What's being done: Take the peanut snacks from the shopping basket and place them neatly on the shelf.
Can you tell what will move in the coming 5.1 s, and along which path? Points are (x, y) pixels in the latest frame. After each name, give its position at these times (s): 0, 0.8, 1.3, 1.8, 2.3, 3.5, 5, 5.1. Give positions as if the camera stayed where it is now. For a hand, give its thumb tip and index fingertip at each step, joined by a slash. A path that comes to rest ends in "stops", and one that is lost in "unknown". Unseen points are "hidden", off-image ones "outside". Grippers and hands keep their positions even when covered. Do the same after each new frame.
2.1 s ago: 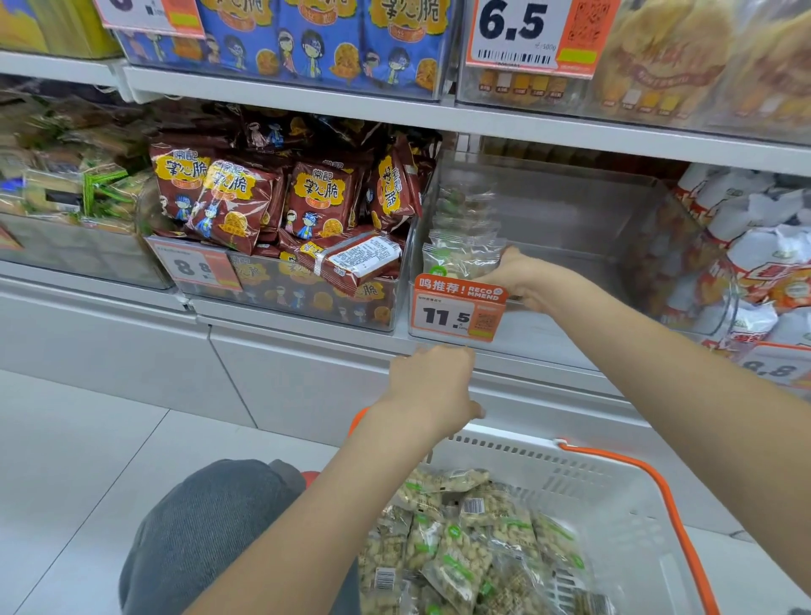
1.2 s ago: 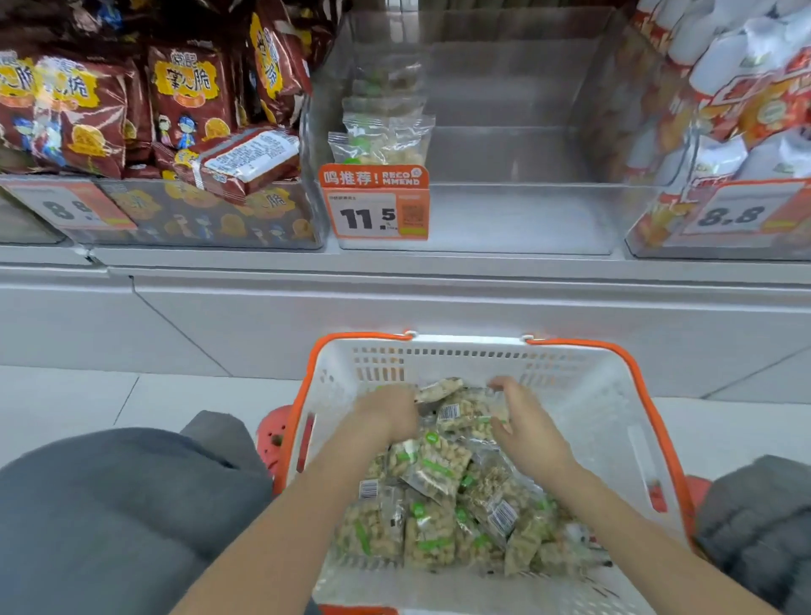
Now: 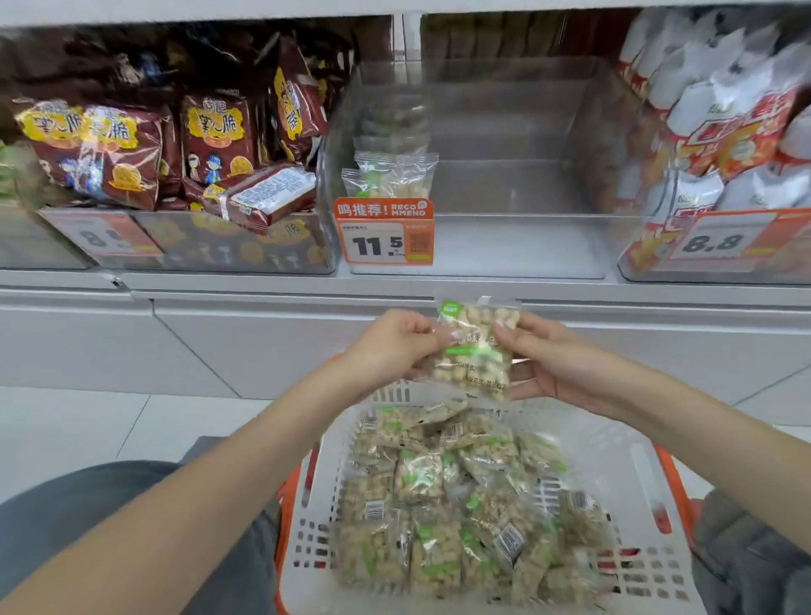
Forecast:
clear peanut packet with green label: (474, 347) (464, 212) (375, 188) (386, 185) stops
clear peanut packet with green label: (397, 425) (397, 425) (397, 425) (397, 425) (400, 427) (421, 410) (415, 287) (416, 291)
clear peanut packet with green label: (487, 451) (487, 451) (487, 451) (487, 451) (485, 457) (497, 413) (494, 289) (498, 289)
left hand: (460, 333)/(444, 353) (376, 270)/(370, 237) (347, 257)/(342, 245) (364, 305)/(364, 295) (398, 462)/(392, 451) (412, 417)/(406, 418) (407, 241)/(461, 256) (403, 243)/(464, 258)
right hand: (491, 331)/(473, 328) (503, 200)/(496, 193) (391, 193)/(396, 188) (417, 171)/(414, 164) (481, 483)/(490, 444) (517, 409)/(508, 378) (527, 337)/(522, 306) (532, 335)/(528, 305)

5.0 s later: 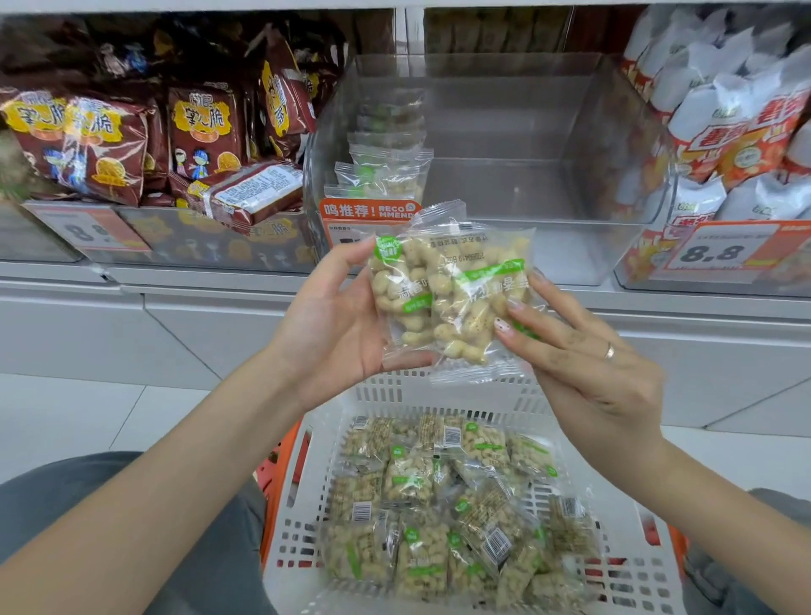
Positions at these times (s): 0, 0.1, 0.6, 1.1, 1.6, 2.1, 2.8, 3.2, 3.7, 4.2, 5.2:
clear peanut packet with green label: (403, 292) (403, 295) (397, 303) (415, 336) (452, 355) (504, 378) (511, 336) (542, 103) (456, 125) (464, 128) (462, 128)
clear peanut packet with green label: (479, 299) (483, 299) (459, 364) (489, 330) (485, 349) (486, 370) (494, 342) (528, 117) (456, 134) (463, 140) (461, 141)
left hand: (389, 247)/(448, 262) (385, 250)/(450, 265) (440, 320)/(431, 300) (420, 298)/(434, 312) (509, 407)/(482, 330) (521, 412)/(508, 352) (513, 410)/(491, 328) (410, 269)/(405, 210) (390, 274)/(403, 204) (381, 276)/(401, 206) (381, 276)/(399, 201)
right hand: (513, 348)/(507, 318) (519, 347)/(513, 317) (524, 363)/(483, 331) (501, 352)/(513, 326) (501, 335)/(509, 301) (479, 351)/(487, 323) (477, 380)/(502, 314) (494, 103)/(542, 107) (423, 124)/(464, 113) (457, 146)/(494, 111) (448, 146)/(485, 127)

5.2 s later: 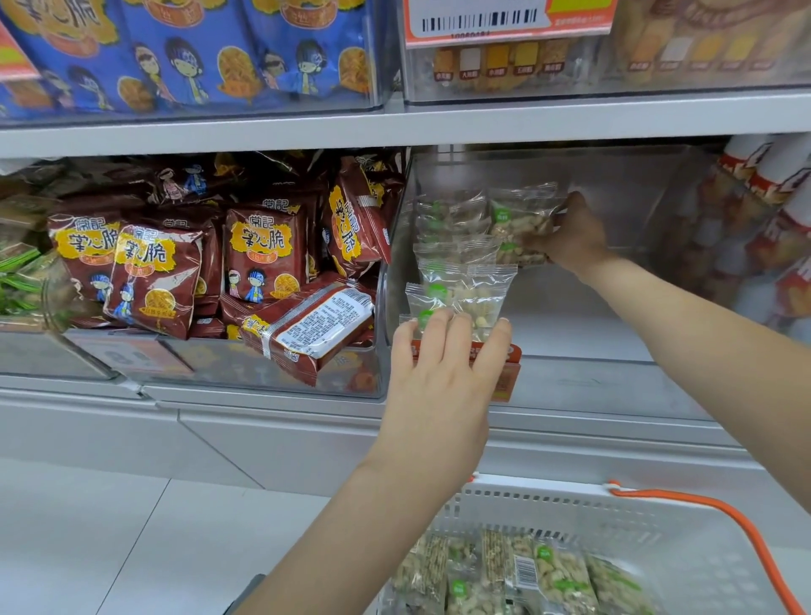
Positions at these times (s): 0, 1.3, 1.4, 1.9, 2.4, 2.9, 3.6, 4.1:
clear peanut packet with green label: (525, 218) (539, 226) stops
left hand: (460, 414)/(482, 327) (468, 604)/(493, 539) outside/(465, 571) outside outside (540, 490)/(560, 488) outside/(592, 486) (628, 584)/(579, 495)
right hand: (512, 238)/(552, 217) outside/(610, 575) outside outside outside (768, 590)/(747, 592) outside/(716, 556) outside/(793, 533)

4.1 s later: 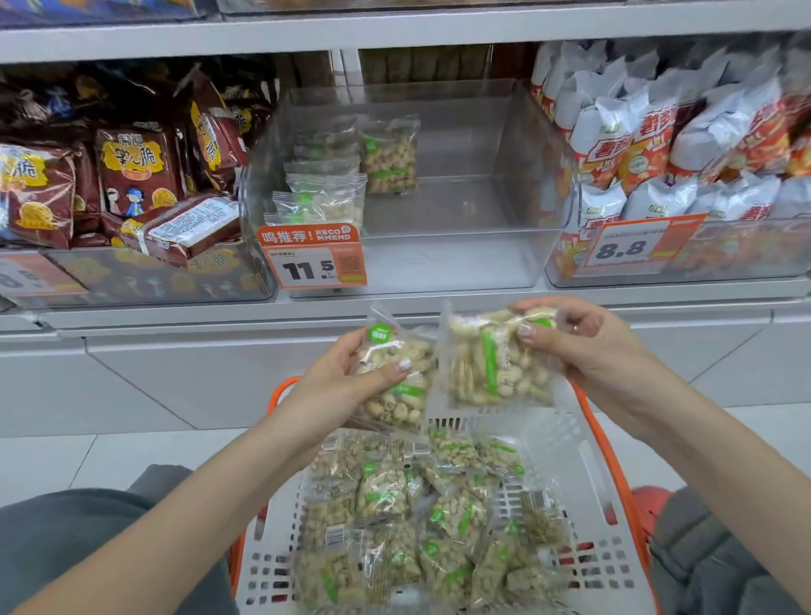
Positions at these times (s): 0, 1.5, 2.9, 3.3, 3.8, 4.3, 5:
clear peanut packet with green label: (395, 377) (444, 137) (388, 165) (370, 171) hidden hidden hidden
clear peanut packet with green label: (499, 356) (436, 151) (387, 178) (389, 189) stops
clear peanut packet with green label: (329, 577) (329, 577) (329, 577) (329, 577) (329, 577) (344, 542) (381, 368)
clear peanut packet with green label: (454, 448) (454, 448) (454, 448) (454, 448) (454, 448) (440, 461) (485, 297)
left hand: (416, 365)/(405, 332) (363, 271)/(337, 203) (321, 317)/(332, 225) (344, 306)/(383, 252) (335, 573)/(344, 529) (362, 547)/(342, 529) (380, 351)/(390, 349)
right hand: (519, 335)/(507, 311) (406, 135)/(444, 132) (385, 153)/(402, 174) (441, 240)/(438, 227) (477, 503)/(470, 454) (456, 471)/(452, 440) (485, 323)/(473, 289)

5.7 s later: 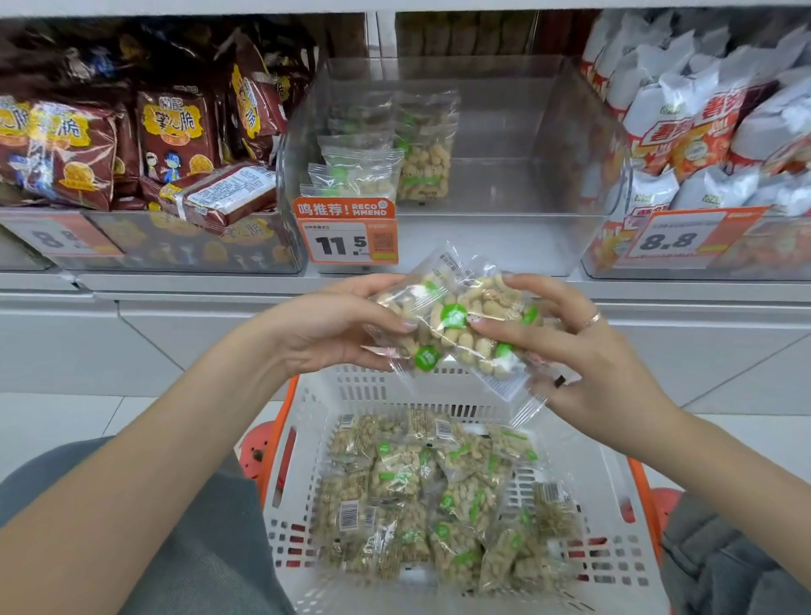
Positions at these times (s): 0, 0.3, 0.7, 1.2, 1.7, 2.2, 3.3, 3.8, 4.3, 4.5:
clear peanut packet with green label: (418, 317) (412, 292) (407, 336) (431, 332) (457, 322) (480, 327) (437, 168) (433, 168) (432, 165) hidden
clear peanut packet with green label: (490, 332) (479, 361) (455, 367) (474, 350) (486, 329) (496, 345) (436, 181) (431, 182) stops
left hand: (417, 342)/(439, 291) (409, 277)/(414, 279) (429, 261)/(453, 306) (458, 382)/(463, 291) (499, 405)/(477, 305) (485, 401)/(475, 302) (394, 288)/(382, 248) (392, 297)/(380, 256) (391, 408)/(397, 378) (379, 492)/(380, 460)
right hand: (526, 360)/(477, 320) (515, 364)/(468, 350) (518, 388)/(446, 350) (493, 394)/(496, 295) (503, 341)/(485, 309) (472, 366)/(489, 320) (414, 193)/(457, 166) (429, 196)/(478, 160) (470, 414)/(480, 398) (480, 503)/(487, 472)

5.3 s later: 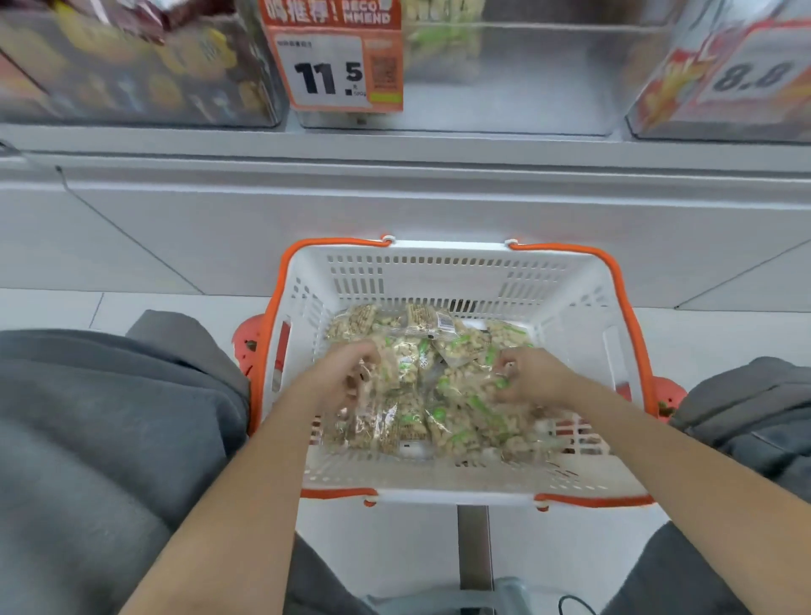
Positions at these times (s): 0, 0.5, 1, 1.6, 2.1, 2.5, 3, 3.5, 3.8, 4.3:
clear peanut packet with green label: (398, 361) (438, 241) (437, 218) (466, 184) (498, 157) (495, 218) (471, 154) (497, 180) (534, 19) outside
clear peanut packet with green label: (482, 378) (552, 261) (511, 232) (536, 252) (531, 207) (539, 233) (529, 173) (511, 182) (540, 40) (453, 18)
left hand: (384, 363)/(385, 357) (427, 264)/(436, 244) (448, 211)/(476, 217) (441, 178)/(472, 171) (507, 129)/(530, 170) (532, 249)/(513, 205) (511, 219)/(497, 146) (518, 258)/(474, 167) (509, 131)/(451, 55) (439, 92)/(391, 42)
right hand: (485, 400)/(491, 380) (556, 194)/(565, 244) (529, 151)/(531, 209) (532, 172)/(540, 207) (569, 85)/(562, 135) (537, 119)/(567, 119) (518, 165)/(491, 150) (482, 224)/(504, 154) (493, 39)/outside (412, 29)/outside

